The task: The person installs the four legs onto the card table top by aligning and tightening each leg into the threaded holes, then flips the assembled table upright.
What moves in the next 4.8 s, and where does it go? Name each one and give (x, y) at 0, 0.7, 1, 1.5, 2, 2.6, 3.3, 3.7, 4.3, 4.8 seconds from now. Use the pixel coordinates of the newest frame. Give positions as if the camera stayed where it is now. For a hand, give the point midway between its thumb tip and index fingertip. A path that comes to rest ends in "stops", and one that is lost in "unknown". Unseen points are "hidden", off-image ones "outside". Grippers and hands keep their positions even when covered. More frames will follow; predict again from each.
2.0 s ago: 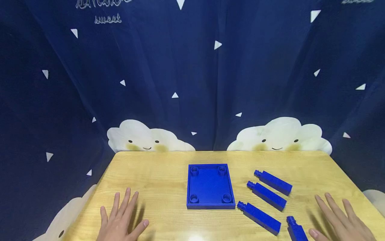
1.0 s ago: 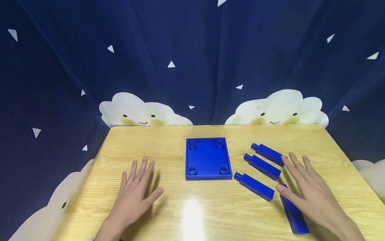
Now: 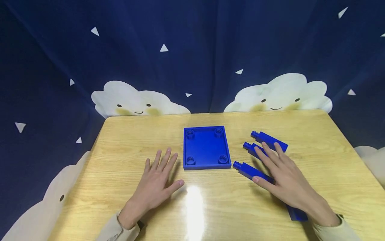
blue square table leg: (251, 173) (251, 173) (251, 173) (252, 172) (256, 172) (266, 161) (262, 147) (241, 142) (227, 147) (225, 148)
left hand: (181, 167) (191, 172) (192, 174) (192, 174) (192, 175) (192, 176) (192, 175) stops
right hand: (256, 163) (252, 167) (253, 168) (258, 174) (260, 171) (267, 159) (260, 144) (240, 138) (224, 143) (221, 145)

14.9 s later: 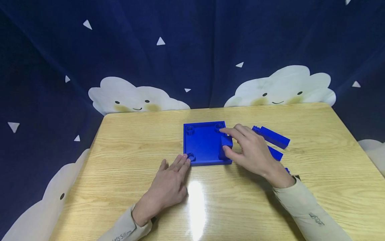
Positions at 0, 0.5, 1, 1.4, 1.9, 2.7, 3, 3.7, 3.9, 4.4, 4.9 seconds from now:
blue square table leg: (288, 170) (288, 170) (288, 170) (293, 186) (293, 190) (295, 186) (300, 178) (284, 151) (280, 145) (267, 137) (254, 128)
right hand: (223, 139) (230, 139) (274, 170) (292, 191) (293, 197) (302, 200) (305, 191) (293, 160) (289, 154) (277, 144) (264, 136)

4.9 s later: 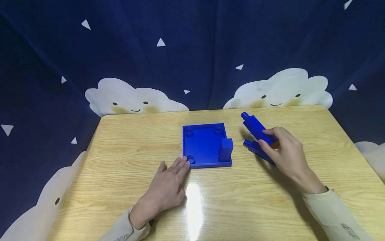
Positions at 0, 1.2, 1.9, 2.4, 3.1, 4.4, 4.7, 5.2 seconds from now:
blue square table leg: (258, 129) (241, 119) (238, 116) (236, 115) (228, 117) (219, 121) stops
right hand: (264, 138) (249, 122) (246, 116) (242, 112) (231, 112) (216, 113) stops

